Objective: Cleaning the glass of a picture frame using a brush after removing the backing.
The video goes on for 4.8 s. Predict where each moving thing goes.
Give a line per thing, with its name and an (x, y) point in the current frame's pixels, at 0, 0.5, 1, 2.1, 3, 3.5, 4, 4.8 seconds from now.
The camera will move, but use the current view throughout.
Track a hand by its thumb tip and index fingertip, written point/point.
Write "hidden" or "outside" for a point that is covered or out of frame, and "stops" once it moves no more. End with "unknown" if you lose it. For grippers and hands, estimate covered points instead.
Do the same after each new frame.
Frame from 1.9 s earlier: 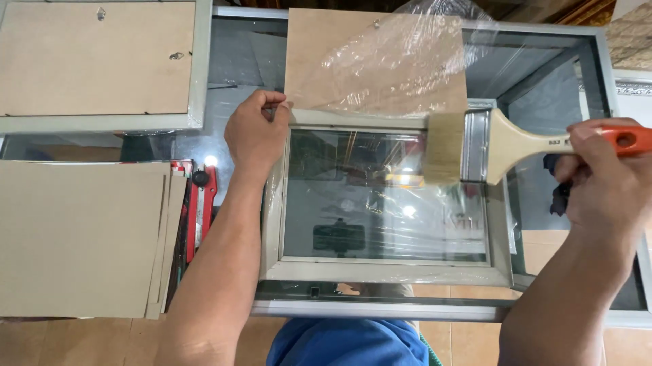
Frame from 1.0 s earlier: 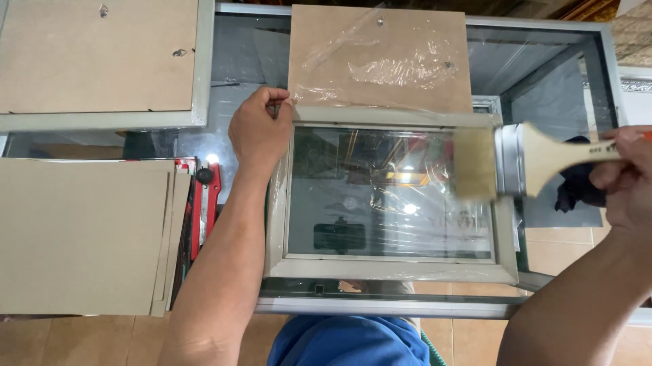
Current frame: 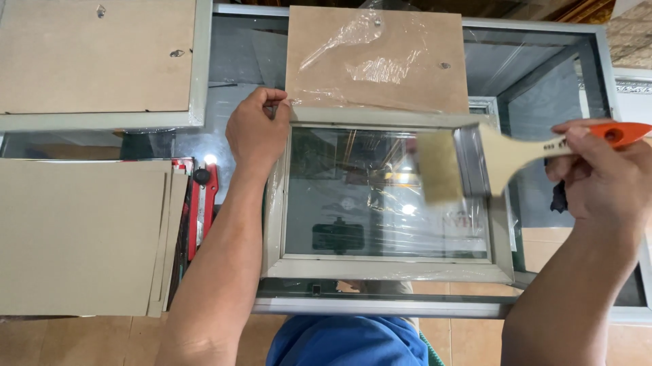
wide paintbrush with orange-tipped wooden handle: (507, 155) (482, 191) (450, 167) (401, 134) (497, 195) (365, 189) (506, 151) (346, 215)
left hand: (282, 107)/(284, 103) (282, 107)/(284, 101) (284, 105)/(284, 102) (286, 104)/(285, 101) (287, 104)/(288, 99) (296, 111)/(290, 105) (289, 110)/(281, 101) (359, 239)/(361, 227)
right hand: (576, 133)/(564, 132) (532, 150)/(521, 155) (503, 150)/(498, 147) (453, 158)/(438, 145) (570, 191)/(546, 180) (422, 188)/(412, 174) (556, 143)/(560, 125) (453, 173)/(454, 128)

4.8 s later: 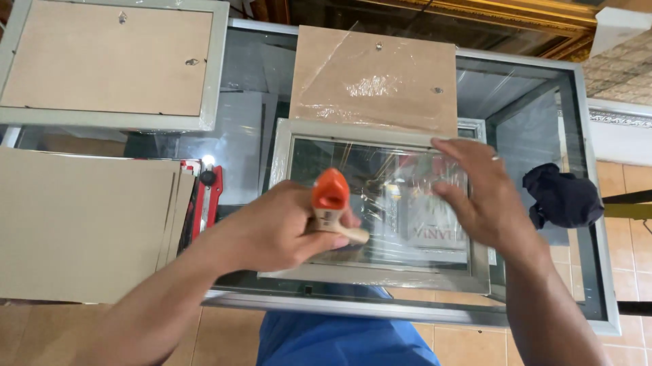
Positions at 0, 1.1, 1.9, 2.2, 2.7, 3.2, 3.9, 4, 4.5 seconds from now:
wide paintbrush with orange-tipped wooden handle: (330, 220) (399, 219) (409, 83) (428, 202) (476, 182) (393, 119) (294, 218) (307, 267) (330, 196)
left hand: (341, 243)/(343, 232) (404, 227)/(401, 220) (419, 100)/(424, 79) (433, 204)/(431, 205) (482, 194)/(473, 183) (405, 128)/(400, 120) (303, 234)/(309, 235) (304, 270)/(319, 268) (342, 202)/(351, 208)
right hand: (432, 187)/(436, 145) (459, 148)/(446, 131) (474, 142)/(455, 125) (482, 143)/(452, 124) (528, 128)/(488, 102) (474, 132)/(487, 103) (462, 142)/(477, 111) stops

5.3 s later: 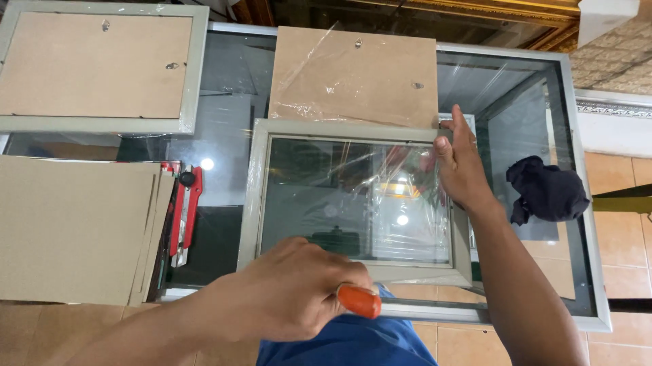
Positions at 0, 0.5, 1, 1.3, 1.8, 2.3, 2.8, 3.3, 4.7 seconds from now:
wide paintbrush with orange-tipped wooden handle: (346, 293) (366, 207) (405, 172) (445, 228) (484, 309) (381, 239) (452, 239) (323, 129) (345, 151)
left hand: (348, 290)/(358, 290) (364, 213)/(379, 221) (406, 178)/(418, 177) (442, 232)/(442, 230) (472, 331)/(472, 309) (297, 207)/(296, 183) (259, 221)/(265, 195) (267, 122)/(267, 122) (268, 125)/(261, 124)
right hand: (440, 139)/(457, 109) (444, 133)/(460, 102) (477, 127)/(465, 104) (487, 126)/(466, 100) (545, 124)/(487, 88) (401, 235)/(402, 224) (436, 242)/(440, 222) (320, 135)/(325, 114) (341, 160)/(341, 137)

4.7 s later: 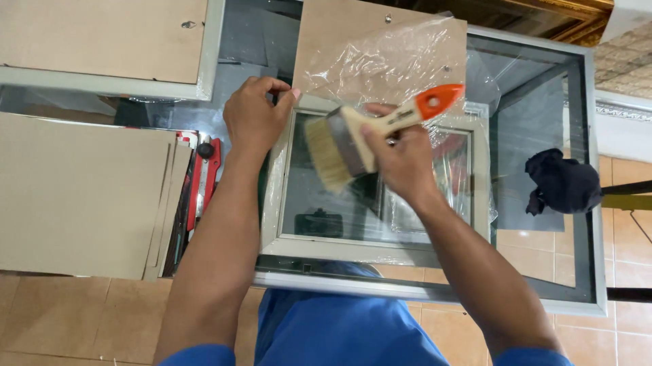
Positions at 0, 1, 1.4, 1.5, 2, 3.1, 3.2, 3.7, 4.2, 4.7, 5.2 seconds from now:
wide paintbrush with orange-tipped wooden handle: (375, 129) (539, 160) (499, 161) (514, 140) (457, 142) (355, 237) (352, 222) (360, 234) (367, 132) (374, 176) (511, 192)
right hand: (370, 138)/(371, 115) (516, 164)/(524, 144) (491, 170)/(487, 152) (508, 154)/(513, 135) (452, 170)/(451, 149) (372, 231)/(354, 227) (366, 219)/(345, 213) (380, 247)/(365, 228) (367, 137)/(358, 117) (371, 177)/(362, 153) (486, 201)/(481, 174)

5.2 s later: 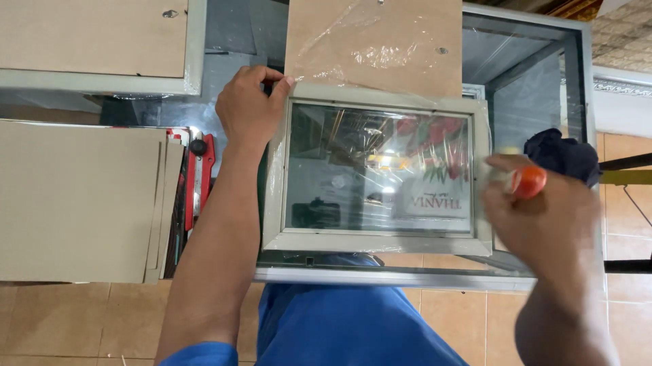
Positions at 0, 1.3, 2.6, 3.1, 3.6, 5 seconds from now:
wide paintbrush with orange-tipped wooden handle: (511, 183) (441, 204) (354, 89) (341, 253) (370, 172) (322, 91)
left hand: (288, 81)/(279, 85) (288, 83)/(277, 88) (288, 87)/(281, 87) (281, 83)/(273, 73) (376, 186)/(371, 153) (333, 94)/(335, 87)
right hand: (486, 193)/(480, 166) (452, 204)/(427, 196) (365, 108)/(355, 84) (348, 257)/(333, 235) (428, 157)/(418, 131) (492, 98)/(469, 109)

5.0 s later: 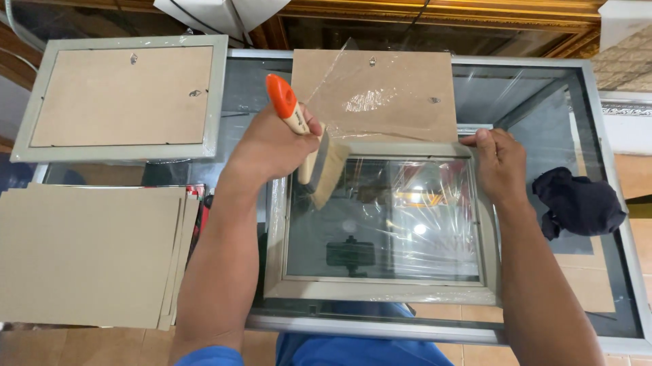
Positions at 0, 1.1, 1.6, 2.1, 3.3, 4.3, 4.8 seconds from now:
wide paintbrush with orange-tipped wooden handle: (306, 142) (401, 182) (256, 189) (428, 246) (307, 167) (304, 190) (313, 179)
left hand: (316, 144)/(319, 138) (413, 187)/(415, 180) (261, 195)/(266, 186) (426, 255)/(427, 244) (306, 169)/(308, 157) (265, 175)/(274, 164) (271, 167)/(278, 156)

